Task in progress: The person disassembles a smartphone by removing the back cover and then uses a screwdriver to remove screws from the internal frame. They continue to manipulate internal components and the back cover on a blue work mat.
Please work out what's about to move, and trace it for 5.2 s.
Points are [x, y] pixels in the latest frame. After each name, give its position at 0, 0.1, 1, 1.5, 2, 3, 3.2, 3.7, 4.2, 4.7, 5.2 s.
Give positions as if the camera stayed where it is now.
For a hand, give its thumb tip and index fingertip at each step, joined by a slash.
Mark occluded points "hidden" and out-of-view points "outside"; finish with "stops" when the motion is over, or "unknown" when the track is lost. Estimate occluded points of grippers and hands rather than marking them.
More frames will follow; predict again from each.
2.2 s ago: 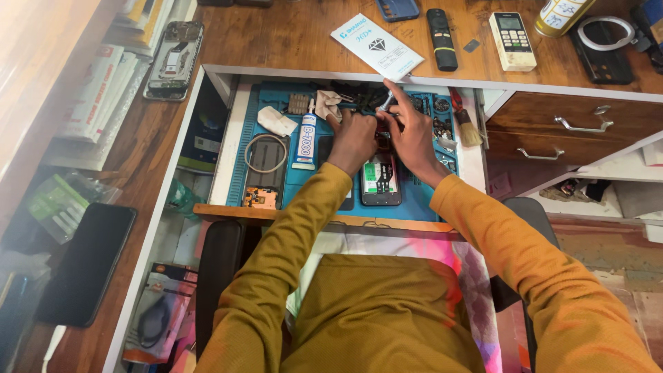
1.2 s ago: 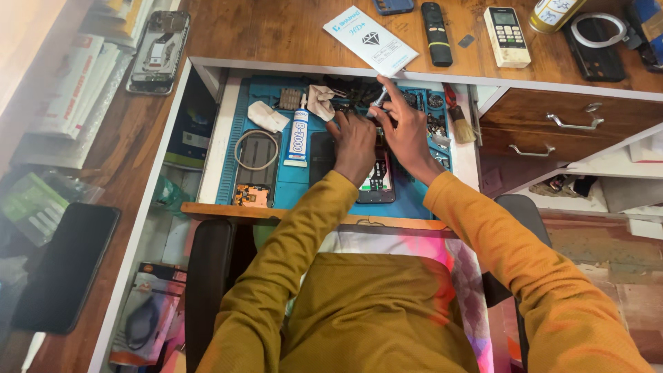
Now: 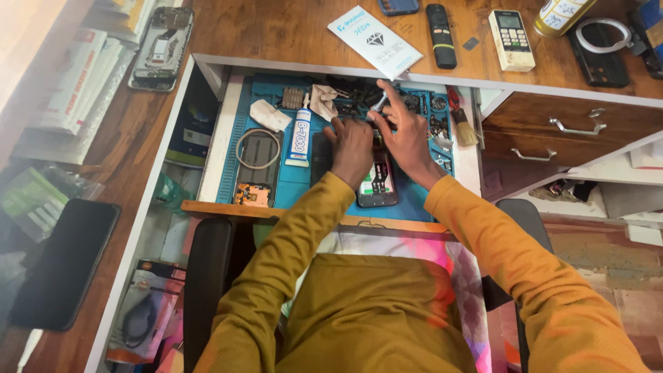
small silver precision screwdriver: [380, 103] [379, 106] [371, 109] [370, 104] [368, 107] [364, 106] stops
left hand: [366, 145]/[361, 133] [362, 147]/[358, 134] [334, 172]/[327, 160] [334, 179]/[328, 165] [329, 164]/[329, 160] [326, 161]/[331, 155] [321, 157]/[324, 151] [322, 157]/[325, 152] stops
right hand: [369, 115]/[381, 79] [369, 116]/[381, 80] [361, 117]/[370, 84] [358, 115]/[369, 82] [356, 118]/[365, 83] [371, 112]/[356, 83] [375, 112]/[360, 84] [377, 110]/[362, 88] [370, 110]/[360, 85] [378, 108]/[355, 88] [368, 114]/[358, 88]

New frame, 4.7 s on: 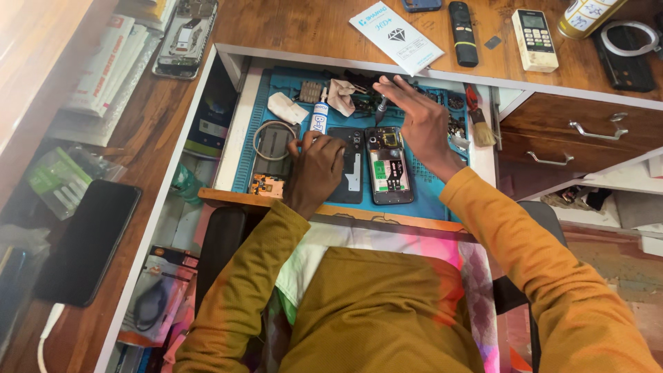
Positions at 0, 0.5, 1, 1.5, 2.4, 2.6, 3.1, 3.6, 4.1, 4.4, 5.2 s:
small silver precision screwdriver: [382, 107] [385, 102] [384, 104] [382, 102] [387, 100] [387, 104] [388, 101] [389, 100] [401, 101] stops
right hand: [401, 102]/[379, 80] [389, 107]/[382, 80] [400, 101]/[383, 80] [394, 106]/[379, 80] [396, 106]/[386, 77] [399, 106]/[385, 77] [398, 106]/[388, 78] [390, 111]/[387, 78] [391, 109]/[406, 75] [394, 110]/[412, 80] [395, 112]/[412, 81]

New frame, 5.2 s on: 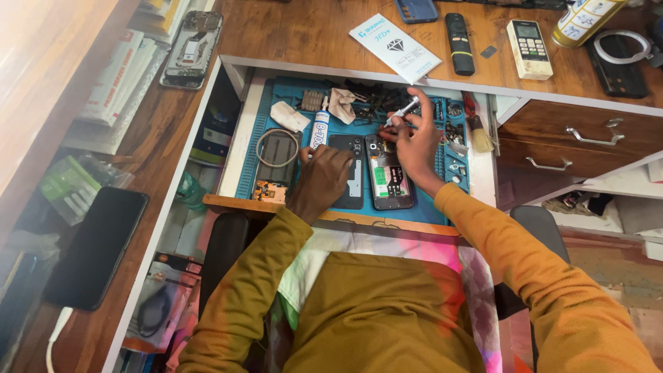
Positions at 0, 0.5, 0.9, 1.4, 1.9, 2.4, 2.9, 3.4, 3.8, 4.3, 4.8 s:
small silver precision screwdriver: [404, 110] [403, 115] [404, 113] [410, 120] [400, 126] [396, 130] [397, 127] [412, 116] [423, 115] [429, 114] [429, 115]
left hand: [349, 163]/[351, 158] [364, 149]/[362, 140] [363, 149]/[358, 148] [353, 171]/[347, 165] [351, 170]/[346, 164] [353, 163]/[348, 158] [356, 163]/[352, 158] [371, 161]/[367, 155] [386, 149]/[383, 147] [381, 150]/[380, 146] [380, 149]/[383, 144]
right hand: [394, 118]/[410, 88] [395, 121]/[410, 96] [398, 120]/[416, 91] [400, 131]/[415, 97] [389, 136]/[397, 106] [405, 130]/[395, 107] [400, 130]/[394, 106] [402, 127]/[417, 91] [413, 123]/[431, 90] [420, 123]/[436, 90] [419, 126]/[436, 92]

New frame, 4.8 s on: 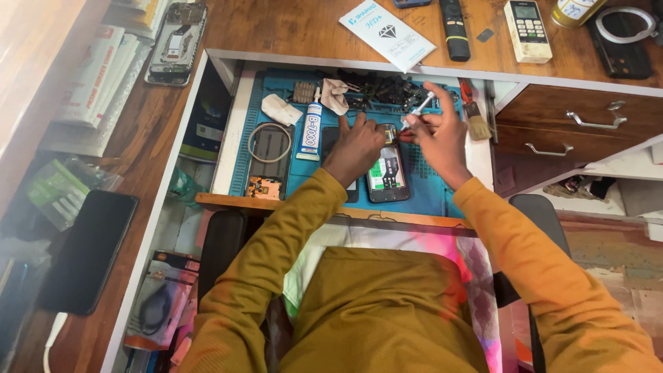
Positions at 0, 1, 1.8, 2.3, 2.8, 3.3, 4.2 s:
small silver precision screwdriver: [420, 108] [414, 112] [412, 112] [412, 113] [414, 106] [407, 98] [402, 103]
left hand: [372, 143]/[374, 139] [376, 145]/[373, 140] [339, 154]/[341, 144] [348, 167]/[347, 159] [333, 152]/[332, 146] [339, 152]/[338, 145] [336, 156]/[336, 152]
right hand: [410, 119]/[427, 84] [400, 122]/[420, 90] [402, 122]/[421, 88] [402, 120]/[419, 88] [407, 112]/[426, 79] [397, 105]/[414, 70] [393, 112]/[402, 76]

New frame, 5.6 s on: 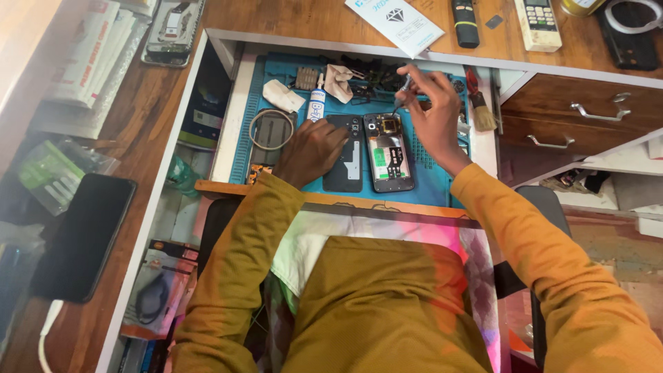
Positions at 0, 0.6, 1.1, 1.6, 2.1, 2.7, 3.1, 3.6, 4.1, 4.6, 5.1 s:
left hand: [343, 142]/[343, 136] [327, 121]/[325, 118] [324, 115]/[322, 111] [328, 125]/[326, 120] [329, 128]/[327, 123] [330, 131]/[329, 126] stops
right hand: [400, 90]/[400, 64] [401, 84]/[398, 63] [406, 89]/[403, 64] [419, 89]/[409, 59] [406, 91]/[386, 68] [409, 89]/[396, 62] [423, 87]/[404, 59] [413, 89]/[403, 62] stops

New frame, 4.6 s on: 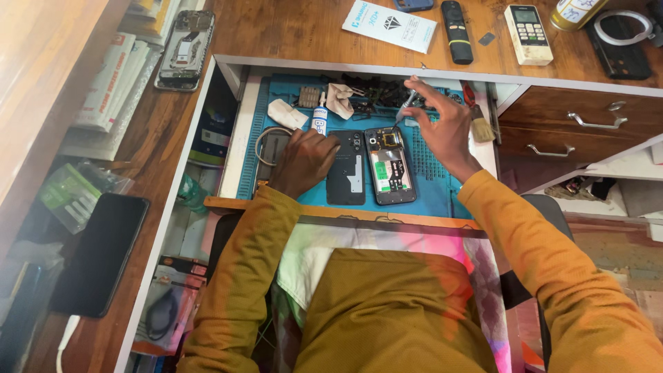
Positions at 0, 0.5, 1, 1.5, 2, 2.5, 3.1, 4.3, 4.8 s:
small silver precision screwdriver: [407, 103] [405, 106] [405, 106] [421, 97] [420, 93] [417, 95] [412, 97] stops
left hand: [336, 152]/[336, 147] [336, 153]/[336, 147] [337, 153]/[337, 148] [357, 148]/[356, 144] [389, 126]/[387, 125] [390, 129]/[386, 126] [385, 129]/[387, 118] [374, 126]/[372, 118] [341, 161]/[343, 154]
right hand: [417, 107]/[407, 81] [415, 106]/[406, 81] [421, 107]/[405, 82] [416, 104]/[429, 70] [412, 106]/[424, 71] [409, 105]/[421, 71] [410, 108]/[412, 75] stops

